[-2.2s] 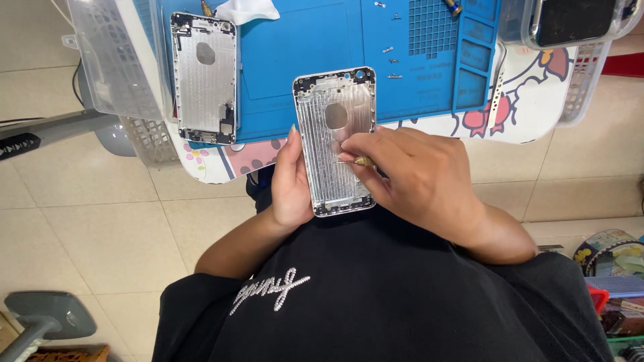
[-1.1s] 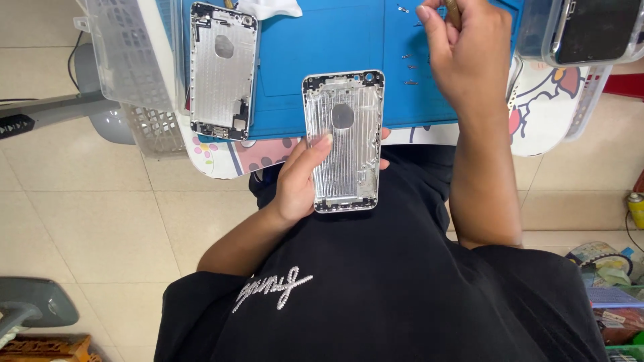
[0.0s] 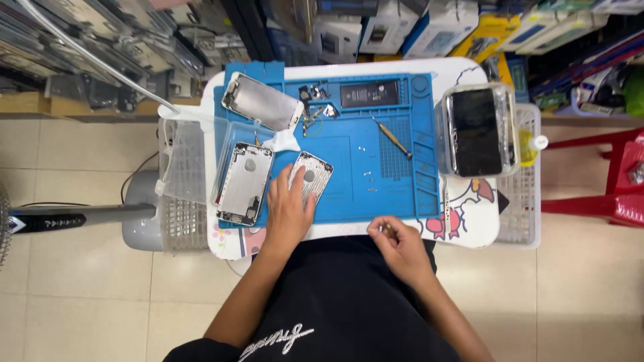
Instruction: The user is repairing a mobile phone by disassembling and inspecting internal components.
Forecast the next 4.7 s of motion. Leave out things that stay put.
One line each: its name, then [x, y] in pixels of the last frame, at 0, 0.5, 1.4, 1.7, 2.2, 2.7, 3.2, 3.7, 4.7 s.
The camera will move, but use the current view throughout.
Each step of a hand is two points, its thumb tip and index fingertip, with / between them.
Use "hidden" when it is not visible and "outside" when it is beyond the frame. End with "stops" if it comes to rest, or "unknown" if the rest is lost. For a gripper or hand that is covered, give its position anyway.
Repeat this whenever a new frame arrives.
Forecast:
bare ribbed silver phone housing: [307, 184] [316, 165] [316, 165] [316, 165] [316, 165] [316, 165] [316, 165] [316, 165] [311, 172]
silver phone housing with black components: [245, 184] [245, 184] [245, 184] [245, 184] [245, 184] [245, 184] [263, 147] [269, 158] [393, 211]
gold screwdriver with gold cap: [386, 231] [371, 243] [358, 265] [364, 268] [379, 268] [368, 253] [364, 248] [363, 242] [413, 222]
left hand: [313, 196]/[301, 167] [347, 250]/[353, 231] [344, 284]/[341, 276] [347, 288]/[342, 282] [345, 267]/[339, 260] [284, 193]/[235, 155] [279, 194]/[226, 154] [267, 206]/[233, 171] [317, 196]/[303, 156]
right hand: [373, 232]/[373, 231] [357, 250]/[356, 252] [352, 269]/[344, 275] [353, 277]/[347, 279] [359, 270]/[359, 269] [351, 254]/[351, 254] [347, 252]/[348, 253] [348, 248]/[348, 249] [396, 224]/[395, 222]

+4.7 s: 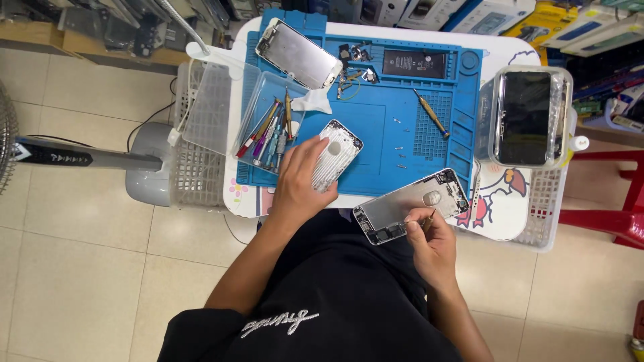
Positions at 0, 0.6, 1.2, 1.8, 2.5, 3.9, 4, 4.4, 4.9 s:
bare ribbed silver phone housing: [331, 157] [299, 136] [293, 164] stops
silver phone housing with black components: [411, 206] [405, 211] [394, 212] [403, 213] [376, 241] [387, 252] [387, 250] [391, 253] [392, 253]
gold screwdriver with gold cap: [428, 222] [424, 228] [420, 224] [429, 230] [396, 254] [365, 255] [368, 258] [375, 261] [480, 226]
left hand: [332, 184]/[325, 139] [309, 157]/[290, 123] [367, 291]/[358, 223] [383, 347]/[406, 336] [341, 218]/[374, 224] [365, 224]/[398, 258] [365, 223]/[399, 258] [369, 225]/[404, 265] [373, 228]/[415, 252]
right hand: [410, 222]/[408, 220] [407, 230]/[405, 229] [407, 224]/[401, 224] [415, 229]/[410, 229] [375, 258]/[377, 258] [362, 257]/[356, 243] [364, 260]/[357, 246] [368, 263]/[361, 248] [451, 241]/[460, 220]

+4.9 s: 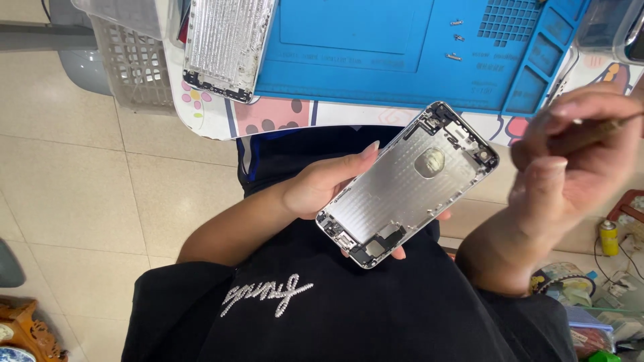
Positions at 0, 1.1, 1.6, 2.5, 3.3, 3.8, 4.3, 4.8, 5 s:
silver phone housing with black components: [406, 185] [451, 173] [453, 172] [451, 169] [456, 170] [458, 166] [453, 165] stops
gold screwdriver with gold cap: [586, 134] [545, 112] [548, 113] [550, 112] [554, 119] [549, 112] [539, 99] [535, 96] [536, 94]
left hand: [376, 137]/[440, 167] [362, 173]/[396, 141] [366, 168]/[390, 142] [365, 164]/[385, 140] [360, 156]/[380, 136] stops
right hand: [519, 166]/[535, 116] [579, 176]/[500, 105] [575, 175]/[500, 102] [563, 172]/[503, 102] [550, 182]/[510, 107] [554, 163]/[506, 100] [563, 157]/[494, 103] [591, 169]/[491, 107] [597, 178]/[491, 110]

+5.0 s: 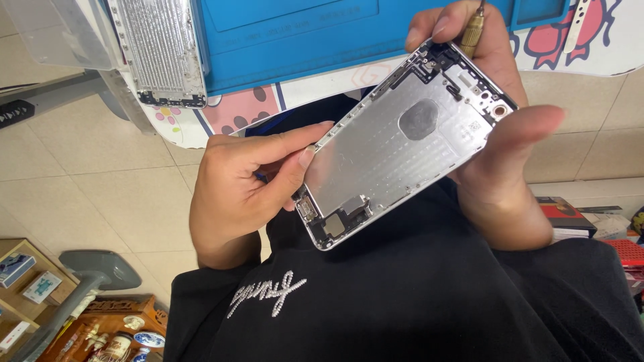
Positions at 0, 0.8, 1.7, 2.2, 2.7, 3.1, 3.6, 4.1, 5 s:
silver phone housing with black components: [399, 144] [312, 63] outside outside outside outside outside outside outside
gold screwdriver with gold cap: [473, 32] [474, 6] outside outside outside outside outside outside outside
left hand: [306, 152]/[322, 125] [266, 89]/[289, 68] [253, 5]/outside [248, 0]/outside outside outside outside stops
right hand: [561, 135]/[442, 64] outside outside outside outside outside outside outside outside

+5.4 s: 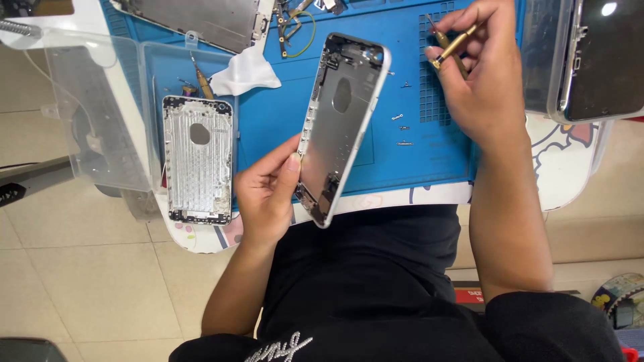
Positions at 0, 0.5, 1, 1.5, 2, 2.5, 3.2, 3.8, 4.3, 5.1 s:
silver phone housing with black components: [340, 129] [335, 176] [313, 178] [315, 179] [325, 181] [327, 179] [328, 177] [332, 177] [334, 152] [325, 153]
gold screwdriver with gold cap: [458, 42] [465, 46] [455, 50] [462, 45] [461, 41] [460, 33] [429, 59] [488, 37] [484, 30] [479, 34]
gold screwdriver with blue cap: [452, 55] [446, 66] [453, 62] [451, 47] [450, 33] [449, 19] hidden hidden [440, 18] [440, 18]
left hand: [297, 161]/[300, 136] [285, 207]/[284, 183] [272, 207]/[269, 186] [275, 204]/[274, 182] [283, 205]/[282, 182] [285, 201]/[285, 180] [285, 202]/[285, 180] [287, 200]/[286, 177] [286, 175]/[284, 154] [281, 176]/[281, 157]
right hand: [437, 53]/[463, 33] [446, 47]/[473, 31] [434, 58]/[458, 42] [443, 37]/[469, 28] [435, 28]/[464, 31] [445, 13]/[463, 19] [423, 45]/[434, 48] [467, 35]/[450, 5] [466, 23]/[455, 36] [458, 25]/[449, 37]

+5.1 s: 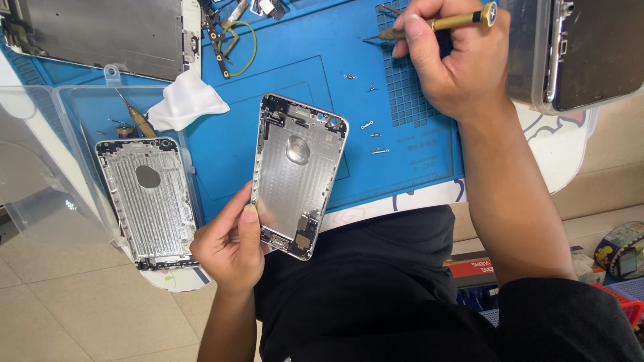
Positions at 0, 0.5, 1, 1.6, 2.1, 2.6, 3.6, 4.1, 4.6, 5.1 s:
silver phone housing with black components: [296, 175] [297, 176] [297, 174] [304, 173] [305, 176] [311, 182] [332, 192] [369, 265] stops
gold screwdriver with gold cap: [441, 24] [439, 27] [438, 25] [439, 49] [416, 42] [452, 27] [387, 262] [381, 308] [366, 312] [369, 304]
gold screwdriver with blue cap: [394, 12] [394, 12] [394, 12] [398, 32] [401, 48] [423, 64] [471, 100] [471, 100] hidden hidden
left hand: [251, 209]/[248, 188] [251, 210]/[247, 188] [251, 209]/[248, 187] [256, 209]/[251, 186] [258, 214]/[253, 189] [263, 219]/[257, 194] [275, 230]/[267, 208] [303, 291]/[301, 276] [306, 297]/[304, 280] [311, 304]/[309, 282]
right hand: [415, 17]/[407, 31] [422, 22]/[409, 35] [422, 19]/[408, 33] [401, 23]/[391, 24] [396, 47]/[411, 38] [443, 23]/[441, 19] [385, 283]/[395, 247] [380, 309]/[389, 300] [368, 310]/[372, 304] [369, 301]/[375, 292]

